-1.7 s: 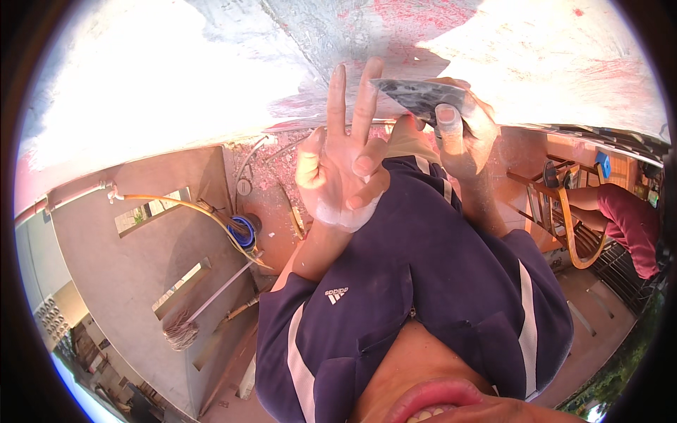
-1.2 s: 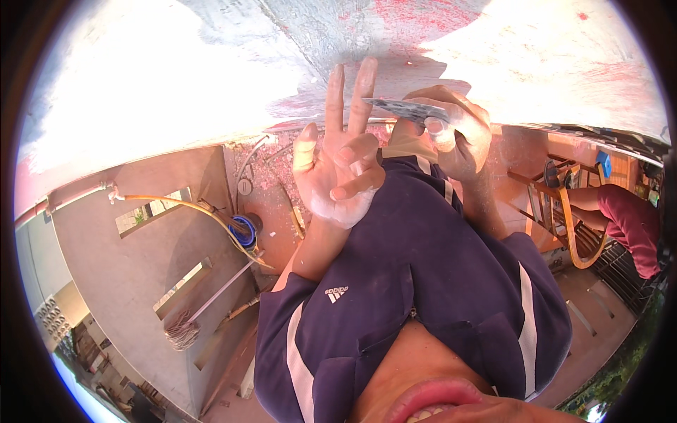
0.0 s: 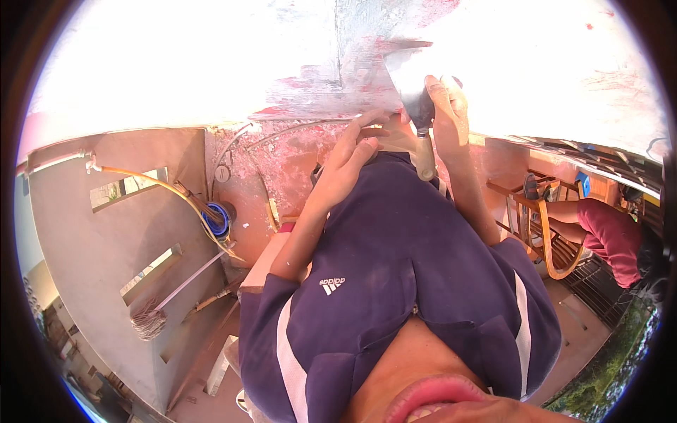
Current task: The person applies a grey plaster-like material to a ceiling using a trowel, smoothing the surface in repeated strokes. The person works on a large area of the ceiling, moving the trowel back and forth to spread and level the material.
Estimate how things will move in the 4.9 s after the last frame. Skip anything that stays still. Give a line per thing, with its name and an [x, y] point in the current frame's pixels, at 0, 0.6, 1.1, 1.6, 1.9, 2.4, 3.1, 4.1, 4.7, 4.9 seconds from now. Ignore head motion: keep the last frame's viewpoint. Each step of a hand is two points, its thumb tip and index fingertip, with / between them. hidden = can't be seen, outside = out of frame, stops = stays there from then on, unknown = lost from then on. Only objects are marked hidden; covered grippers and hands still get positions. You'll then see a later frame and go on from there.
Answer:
metal putty knife with wooden handle: [417, 102] [318, 111] [327, 101] [326, 98] [325, 95] stops
left hand: [369, 137]/[381, 117] [317, 131]/[329, 134] [330, 120]/[337, 124] [332, 115]/[339, 111] [329, 114]/[338, 112] [326, 110]/[334, 103] [324, 112]/[334, 110] [324, 115]/[334, 116] stops
right hand: [428, 77]/[412, 80] [325, 95]/[323, 103] [335, 85]/[331, 95] [335, 84]/[335, 97] [332, 83]/[331, 93] [334, 78]/[328, 84] [333, 83]/[325, 83] [337, 80]/[323, 87] [334, 81]/[321, 82] [335, 79]/[324, 81]

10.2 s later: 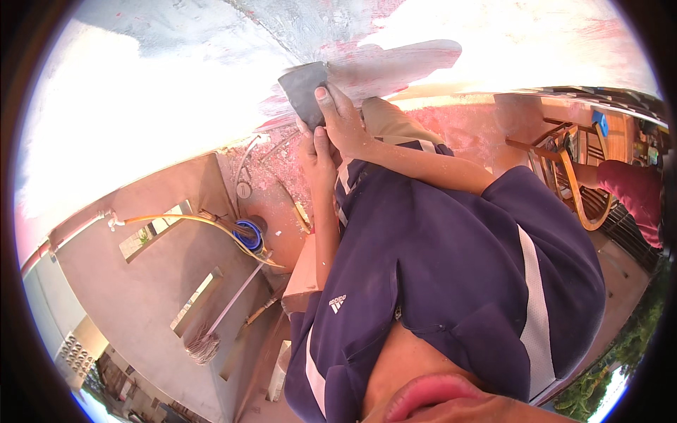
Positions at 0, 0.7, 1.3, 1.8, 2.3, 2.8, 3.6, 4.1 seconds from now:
metal putty knife with wooden handle: [309, 104] [314, 105] [316, 103] [334, 102] [369, 95] [365, 87] stops
left hand: [317, 123]/[329, 126] [321, 125]/[336, 125] [325, 127]/[340, 127] [340, 117]/[358, 125] [384, 119]/[374, 107] [388, 112]/[356, 96] [377, 118]/[360, 100] [367, 112]/[380, 114]
right hand: [320, 90]/[309, 98] [323, 91]/[318, 98] [324, 92]/[319, 97] [334, 90]/[332, 98] [365, 83]/[359, 91] [359, 77]/[359, 89] [363, 75]/[355, 93] [365, 70]/[357, 82]

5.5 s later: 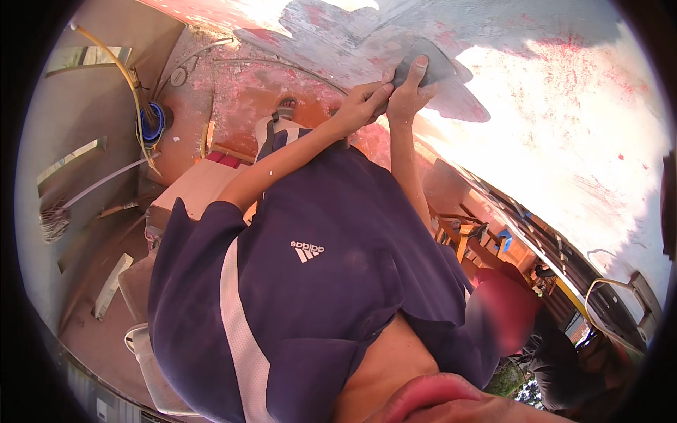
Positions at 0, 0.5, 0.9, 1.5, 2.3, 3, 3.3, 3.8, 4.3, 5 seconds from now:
metal putty knife with wooden handle: [408, 74] [403, 64] [406, 63] [403, 62] [400, 62] [387, 32] [405, 110] [413, 95] [403, 77] [411, 89]
left hand: [386, 86]/[387, 105] [383, 77]/[385, 97] [387, 74]/[386, 94] [382, 79]/[383, 98] [379, 83]/[380, 101] [363, 50]/[389, 52] [383, 101]/[383, 85] [417, 112]/[412, 60] [420, 93]/[399, 34] [423, 97]/[407, 41]
right hand: [422, 57]/[402, 63] [413, 48]/[401, 50] [416, 45]/[406, 46] [410, 46]/[403, 52] [406, 46]/[397, 52] [379, 24]/[386, 21] [405, 94]/[400, 95] [424, 80]/[402, 77] [413, 55]/[396, 48] [414, 58]/[396, 53]

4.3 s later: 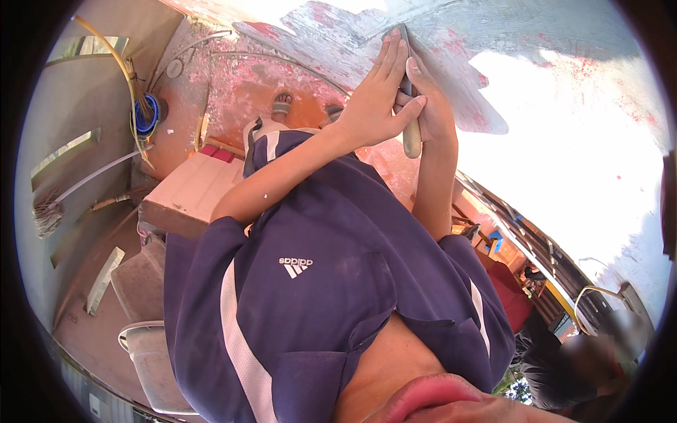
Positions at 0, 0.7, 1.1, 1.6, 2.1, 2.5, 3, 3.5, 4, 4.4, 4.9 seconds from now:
metal putty knife with wooden handle: [407, 87] [415, 99] [416, 96] [417, 103] [400, 89] [416, 103] [415, 99] [409, 91] [413, 96] [399, 93] [400, 90]
left hand: [424, 105]/[407, 43] [427, 109]/[415, 50] [430, 110]/[413, 51] [426, 110]/[413, 53] [426, 100]/[406, 44] [429, 107]/[418, 52] [425, 103]/[416, 50] [419, 95]/[409, 44] [421, 102]/[412, 50] [414, 92]/[402, 43] [406, 86]/[400, 40]
right hand: [420, 65]/[401, 55] [420, 68]/[401, 61] [421, 69]/[402, 59] [421, 72]/[404, 57] [414, 66]/[392, 56] [423, 72]/[401, 62] [424, 73]/[401, 65] [416, 66]/[395, 58] [420, 70]/[399, 59] [410, 64]/[394, 52] [406, 63]/[384, 58]

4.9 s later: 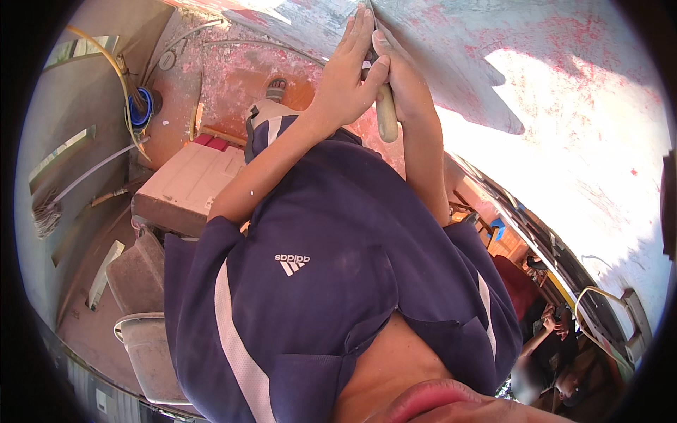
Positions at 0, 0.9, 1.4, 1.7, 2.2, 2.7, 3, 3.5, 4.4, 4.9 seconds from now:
metal putty knife with wooden handle: [379, 68] [378, 68] [384, 68] [382, 71] [381, 69] [384, 76] [390, 78] [380, 73] [382, 73] [386, 74]
left hand: [384, 64]/[375, 14] [390, 66]/[373, 14] [395, 64]/[378, 15] [395, 66]/[378, 14] [390, 60]/[374, 13] [395, 66]/[377, 18] [399, 68]/[380, 20] [396, 61]/[377, 17] [393, 56]/[372, 16] [391, 68]/[376, 27]

